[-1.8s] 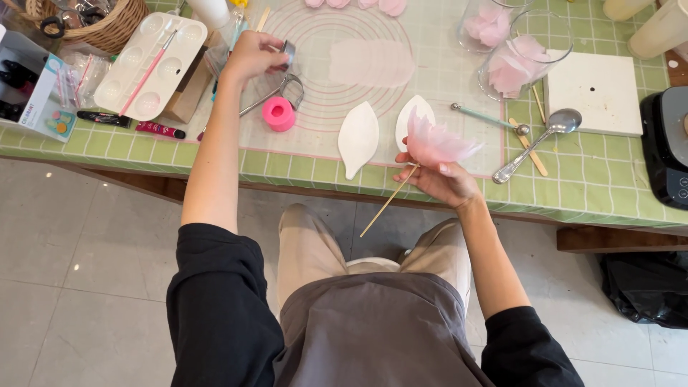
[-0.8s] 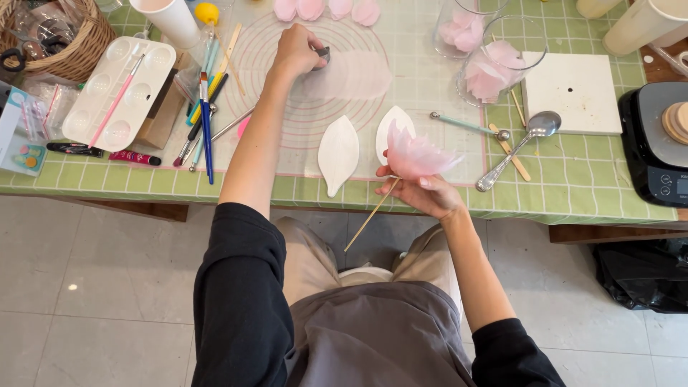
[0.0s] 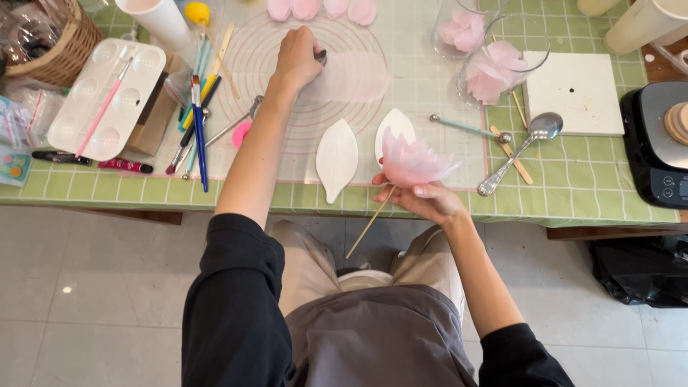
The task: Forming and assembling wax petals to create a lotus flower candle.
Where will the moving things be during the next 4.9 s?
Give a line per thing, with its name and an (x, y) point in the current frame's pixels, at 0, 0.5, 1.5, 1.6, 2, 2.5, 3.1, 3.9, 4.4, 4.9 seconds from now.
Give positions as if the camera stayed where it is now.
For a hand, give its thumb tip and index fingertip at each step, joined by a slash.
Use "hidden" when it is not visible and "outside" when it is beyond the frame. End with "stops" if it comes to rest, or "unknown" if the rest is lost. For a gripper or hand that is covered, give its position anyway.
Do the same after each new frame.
metal petal cutter: (320, 58) (321, 62) (317, 55) (310, 30) (341, 53) (343, 57) (344, 57) (342, 30) (369, 53) (368, 59)
left hand: (319, 63)/(312, 46) (318, 64)/(314, 53) (311, 63)/(313, 53) (311, 42)/(308, 33) (341, 63)/(340, 46) (341, 68)/(339, 51) (343, 68)/(337, 49) (345, 40)/(342, 28) (366, 65)/(366, 50) (367, 69)/(364, 58)

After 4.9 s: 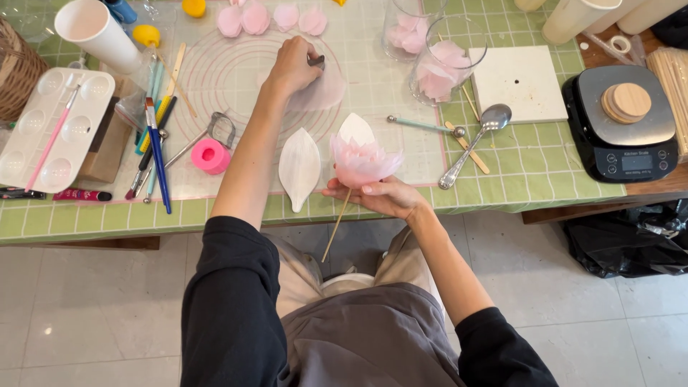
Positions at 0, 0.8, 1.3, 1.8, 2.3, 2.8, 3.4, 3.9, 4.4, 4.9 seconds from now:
metal petal cutter: (317, 63) (319, 57) (269, 67) (275, 88) (275, 86) (274, 85) (292, 78) (296, 82) (297, 82) (294, 76)
left hand: (317, 74)/(314, 63) (316, 65)/(314, 55) (272, 74)/(266, 58) (276, 99)/(274, 83) (276, 94)/(269, 79) (276, 95)/(273, 80) (294, 86)/(290, 74) stops

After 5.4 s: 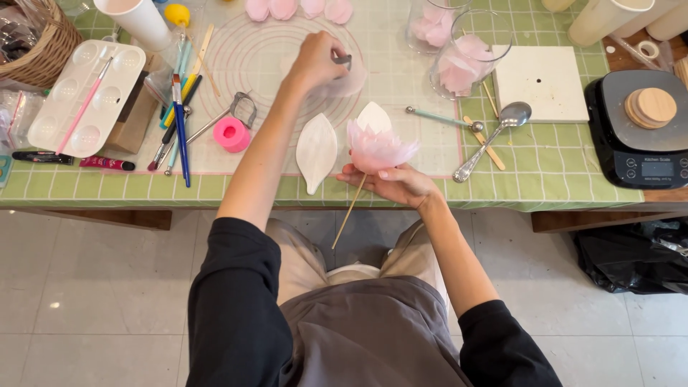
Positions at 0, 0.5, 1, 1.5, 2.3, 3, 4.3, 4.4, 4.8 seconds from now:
metal petal cutter: (342, 61) (348, 68) (348, 70) (340, 69) (336, 85) (339, 88) (233, 56) (225, 54) (225, 54)
left hand: (343, 70)/(343, 56) (345, 80)/(346, 66) (346, 78)/(344, 64) (336, 78)/(346, 62) (326, 92)/(338, 80) (330, 90)/(340, 75) (238, 29)/(244, 18) (261, 42)/(266, 25) (269, 46)/(268, 28)

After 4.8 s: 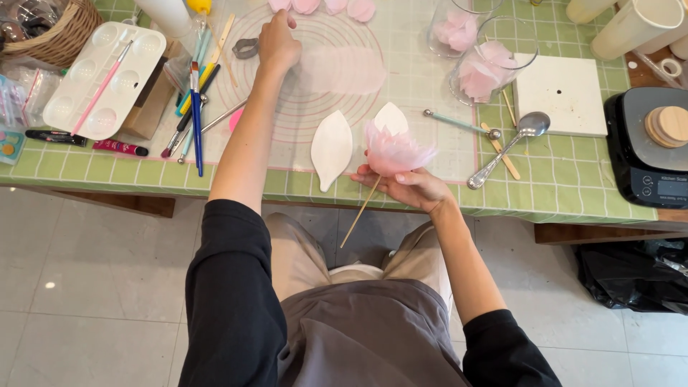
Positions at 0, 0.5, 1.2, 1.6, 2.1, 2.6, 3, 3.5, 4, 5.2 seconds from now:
thin pale pink wax sheet: (343, 70) (343, 70) (343, 70) (343, 70) (342, 68) (355, 70) (360, 58) (369, 39) (353, 42) (369, 79)
left hand: (290, 44)/(290, 26) (299, 41)/(286, 23) (281, 34)/(281, 28) (301, 51)/(295, 49) (321, 22)/(316, 28) (352, 56)/(331, 26) (346, 61)/(340, 38) (382, 10)/(373, 14) (359, 15)/outside (369, 100)/(360, 81)

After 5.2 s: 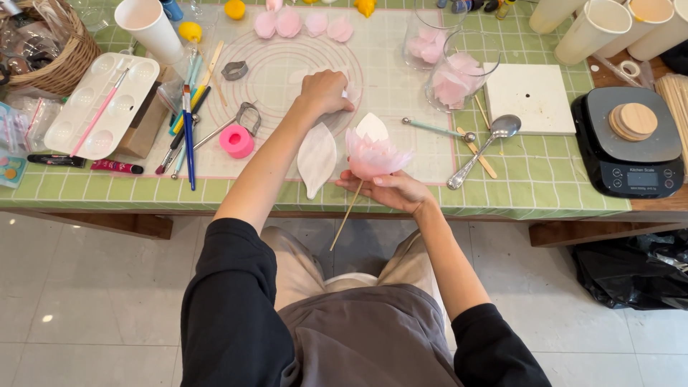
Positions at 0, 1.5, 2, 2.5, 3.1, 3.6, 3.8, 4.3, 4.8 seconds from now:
left hand: (350, 112)/(341, 95) (342, 95)/(346, 94) (348, 101)/(343, 91) (346, 84)/(357, 82) (353, 98)/(351, 89) (352, 96)/(355, 88) (353, 93)/(357, 89) (352, 108)/(346, 96) (349, 96)/(347, 94)

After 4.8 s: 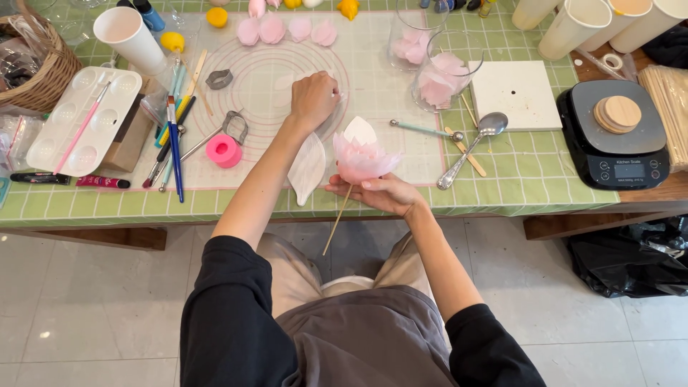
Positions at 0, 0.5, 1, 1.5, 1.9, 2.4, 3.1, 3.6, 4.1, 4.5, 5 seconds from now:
pink wax lotus flower with wick: (363, 160) (423, 123) outside outside outside outside outside outside outside outside outside
thin pale pink wax sheet: (340, 98) (347, 10) outside outside outside outside outside outside outside outside hidden
left hand: (336, 97)/(333, 95) outside outside outside outside outside outside outside outside outside (171, 44)/(176, 55)
right hand: (365, 186)/(339, 170) (431, 152)/(382, 115) (666, 11)/outside outside outside outside outside outside outside outside outside

